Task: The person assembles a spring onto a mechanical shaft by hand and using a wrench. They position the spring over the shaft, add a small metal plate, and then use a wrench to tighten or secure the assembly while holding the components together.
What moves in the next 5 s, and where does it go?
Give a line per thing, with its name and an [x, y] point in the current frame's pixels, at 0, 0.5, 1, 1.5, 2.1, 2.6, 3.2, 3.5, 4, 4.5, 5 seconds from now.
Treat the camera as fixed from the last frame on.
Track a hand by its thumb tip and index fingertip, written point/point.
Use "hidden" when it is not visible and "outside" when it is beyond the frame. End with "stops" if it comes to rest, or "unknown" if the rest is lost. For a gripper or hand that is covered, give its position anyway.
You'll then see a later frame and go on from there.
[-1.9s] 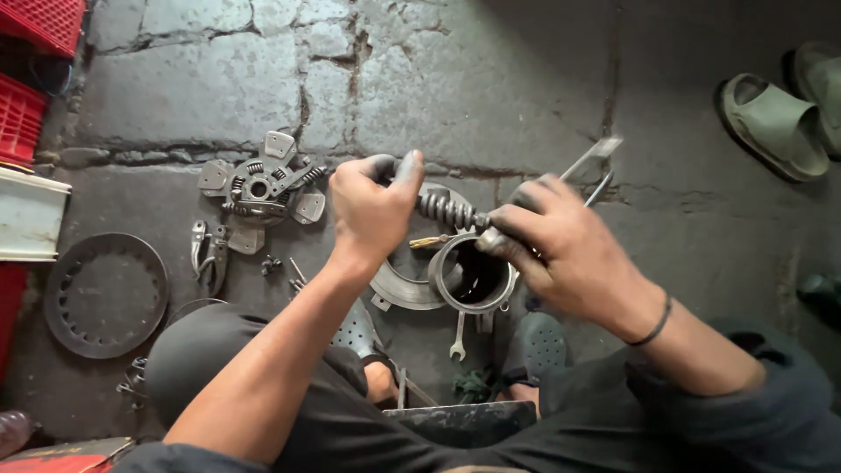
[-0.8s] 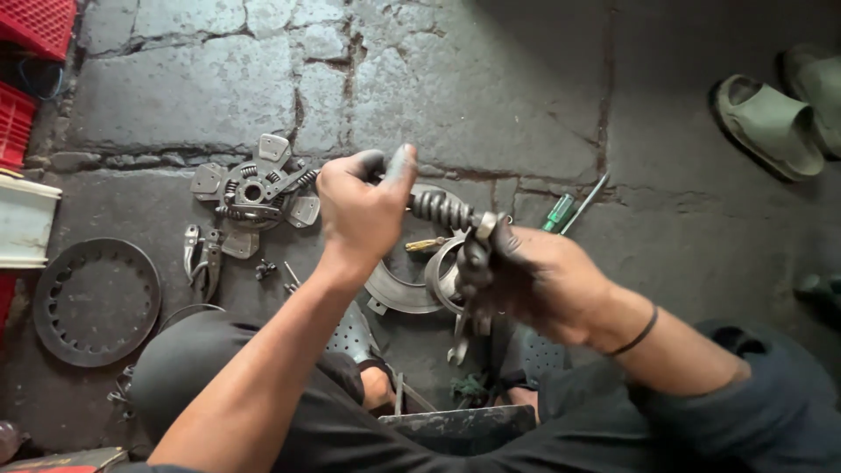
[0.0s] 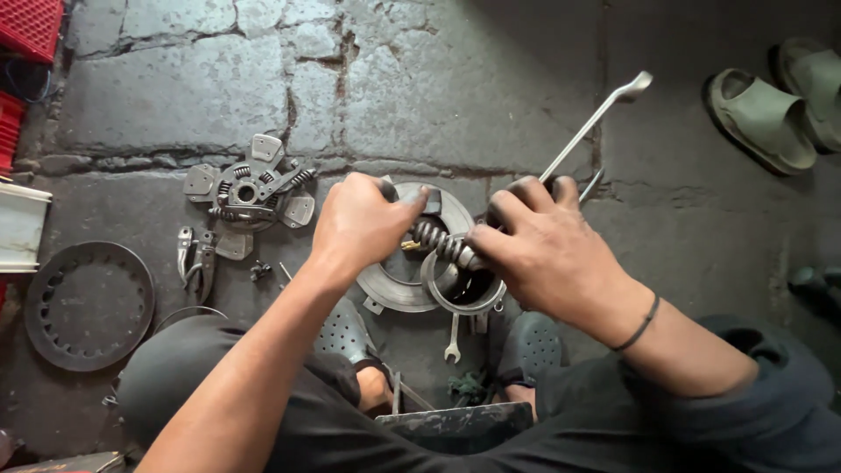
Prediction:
shaft assembly with coil spring: [427, 233] [430, 230] [430, 211] [427, 218] [431, 231] [427, 197] [428, 234] [426, 227] [423, 209] [422, 207] [426, 229]
long silver ring wrench: [553, 166] [550, 177] [463, 294] [571, 156] [546, 193] [480, 309] [544, 178] [534, 198] [459, 312] [549, 167] [553, 178]
left hand: [427, 191]/[394, 216] [429, 183]/[406, 206] [413, 145]/[396, 181] [415, 162]/[398, 193] [433, 192]/[413, 222] [394, 146]/[391, 178] [422, 209]/[406, 229] [416, 197]/[408, 216] [396, 149]/[382, 189] [396, 164]/[387, 191] [408, 183]/[391, 201]
right hand: [496, 258]/[479, 238] [482, 255]/[485, 242] [491, 235]/[473, 275] [492, 247]/[482, 216] [485, 255]/[500, 244] [492, 206]/[490, 254] [497, 268]/[481, 244] [476, 250]/[487, 243] [484, 215]/[484, 260] [493, 239]/[484, 218] [484, 260]/[483, 244]

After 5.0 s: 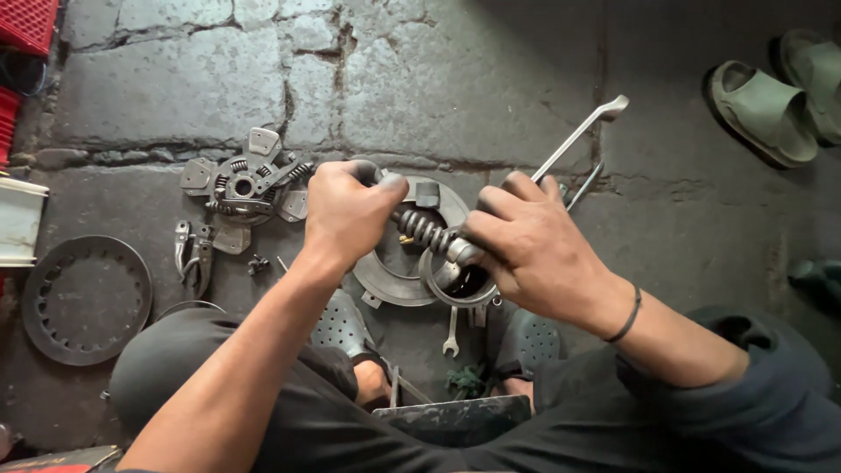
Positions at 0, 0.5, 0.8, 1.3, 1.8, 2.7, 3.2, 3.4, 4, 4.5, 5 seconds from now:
shaft assembly with coil spring: [415, 225] [416, 210] [394, 193] [415, 220] [414, 222] [398, 184] [414, 214] [413, 215] [406, 195] [394, 180] [412, 219]
long silver ring wrench: [541, 172] [457, 293] [486, 255] [550, 161] [532, 183] [453, 281] [546, 122] [540, 147] [465, 258] [506, 196] [516, 210]
left hand: [397, 179]/[380, 197] [391, 147]/[379, 184] [365, 141]/[363, 176] [396, 173]/[382, 195] [398, 173]/[387, 197] [359, 127]/[351, 165] [400, 182]/[395, 205] [397, 179]/[385, 205] [373, 147]/[366, 179] [374, 147]/[374, 170] [420, 191]/[409, 216]
right hand: [474, 255]/[472, 239] [483, 233]/[477, 270] [472, 233]/[467, 244] [483, 248]/[477, 235] [472, 252]/[472, 240] [477, 221]/[471, 266] [479, 233]/[471, 215] [469, 245]/[473, 224] [458, 207]/[443, 236] [484, 217]/[468, 195] [483, 235]/[461, 220]

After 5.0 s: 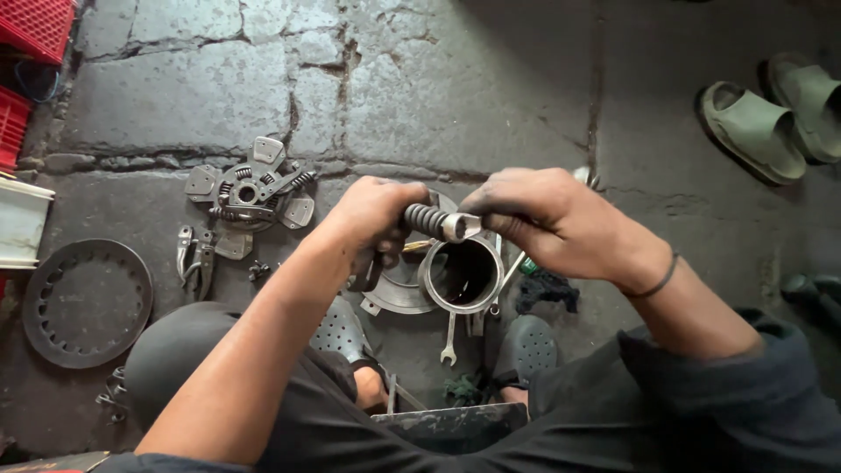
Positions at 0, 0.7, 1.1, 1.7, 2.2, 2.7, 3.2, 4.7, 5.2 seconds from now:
shaft assembly with coil spring: [418, 217] [407, 194] [407, 176] [413, 204] [411, 178] [427, 213] [415, 213] [424, 233] [423, 213]
long silver ring wrench: [519, 205] [505, 210] [484, 253] [526, 212] [478, 261] [551, 205] [517, 236] [552, 194] [495, 260]
left hand: [426, 190]/[416, 214] [402, 162]/[397, 188] [376, 135]/[376, 168] [412, 176]/[407, 198] [377, 127]/[375, 166] [416, 173]/[413, 197] [403, 170]/[401, 193] [413, 190]/[395, 206] [411, 170]/[404, 194]
right hand: [487, 228]/[467, 214] [467, 204]/[462, 217] [478, 181]/[475, 225] [474, 217]/[482, 219] [486, 184]/[475, 233] [488, 236]/[492, 223] [479, 236]/[476, 247] [486, 262]/[479, 248] [480, 235]/[463, 257]

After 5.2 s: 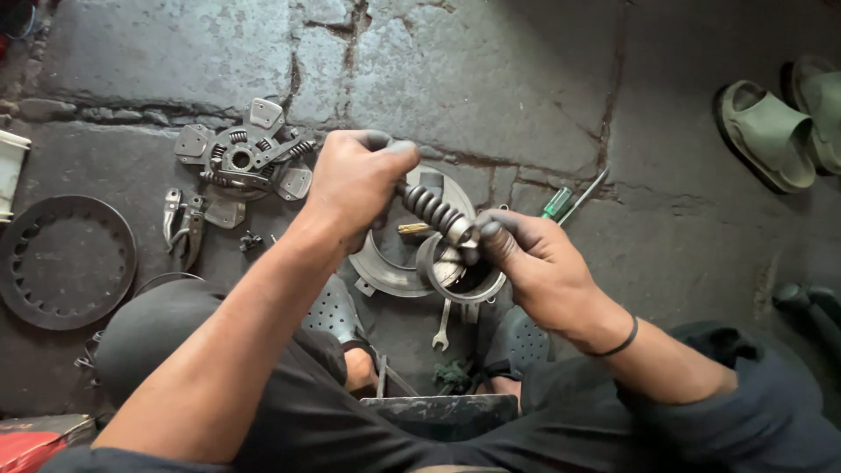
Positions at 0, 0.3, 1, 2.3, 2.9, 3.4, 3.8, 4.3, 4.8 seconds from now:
shaft assembly with coil spring: [422, 201] [424, 199] [415, 170] [422, 146] [423, 126] [408, 129] [429, 136] [420, 129] [397, 116]
long silver ring wrench: [497, 258] [495, 270] [510, 227] [502, 193] [500, 197] [522, 184] [486, 271] [483, 243] [470, 180]
left hand: [412, 154]/[403, 180] [408, 139]/[399, 169] [379, 100]/[373, 143] [403, 123]/[393, 151] [391, 95]/[385, 129] [377, 93]/[371, 129] [397, 91]/[376, 122] [383, 75]/[364, 122] [367, 67]/[361, 104]
right hand: [483, 231]/[462, 252] [494, 227]/[465, 249] [512, 187]/[490, 226] [468, 151]/[484, 164] [470, 143]/[476, 150] [529, 127]/[498, 161] [492, 132]/[481, 191] [442, 185]/[447, 185] [439, 174]/[453, 171]

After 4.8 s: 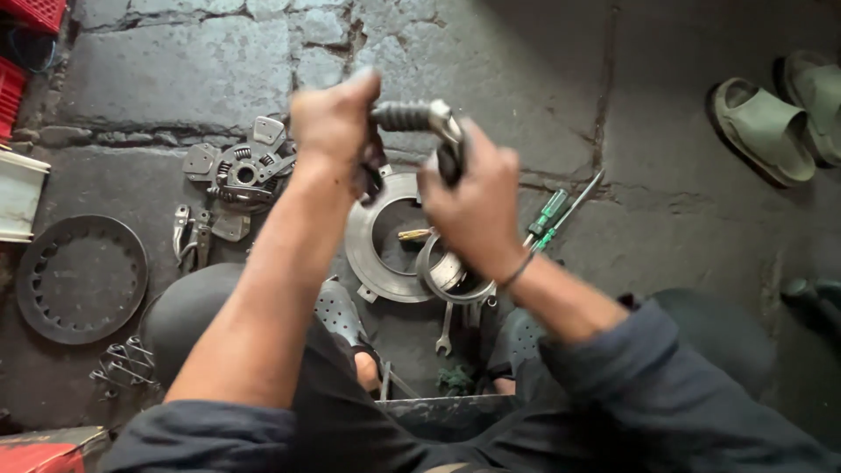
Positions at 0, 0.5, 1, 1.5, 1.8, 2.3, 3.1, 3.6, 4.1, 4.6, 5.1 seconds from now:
shaft assembly with coil spring: [394, 117] [403, 190] [386, 176] [419, 147] [421, 138] [412, 179] [424, 195] [417, 209] [408, 144] [405, 151] [409, 191]
long silver ring wrench: [463, 171] [514, 203] [520, 199] [488, 266] [491, 245] [518, 191] [545, 160] [535, 151] [468, 223] [524, 177] [518, 180]
left hand: [366, 74]/[362, 107] [406, 168]/[389, 192] [386, 156]/[372, 173] [390, 101]/[378, 130] [392, 92]/[379, 130] [412, 158]/[400, 182] [417, 170]/[409, 185] [411, 178]/[401, 197] [381, 107]/[373, 134] [384, 115]/[378, 135] [404, 148]/[397, 163]
right hand: [434, 166]/[447, 163] [452, 213]/[474, 200] [476, 215]/[494, 204] [459, 166]/[451, 192] [455, 168]/[445, 163] [473, 197]/[465, 165] [481, 210]/[478, 193] [475, 234]/[464, 211] [479, 146]/[451, 183] [464, 181]/[459, 175] [461, 219]/[464, 210]

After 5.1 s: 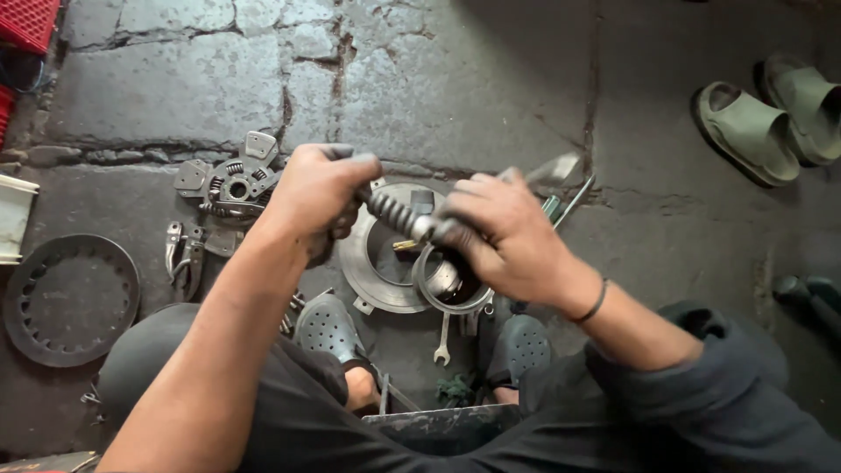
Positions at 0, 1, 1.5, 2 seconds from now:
shaft assembly with coil spring: [386, 208] [400, 199] [392, 189] [383, 173]
long silver ring wrench: [497, 196] [507, 201] [499, 209] [476, 197]
left hand: [380, 164]/[373, 180] [391, 161]/[384, 180] [385, 153]/[373, 173] [368, 144]/[358, 163]
right hand: [439, 237]/[442, 228] [458, 220]/[449, 205] [435, 216]/[455, 208] [419, 186]/[439, 187]

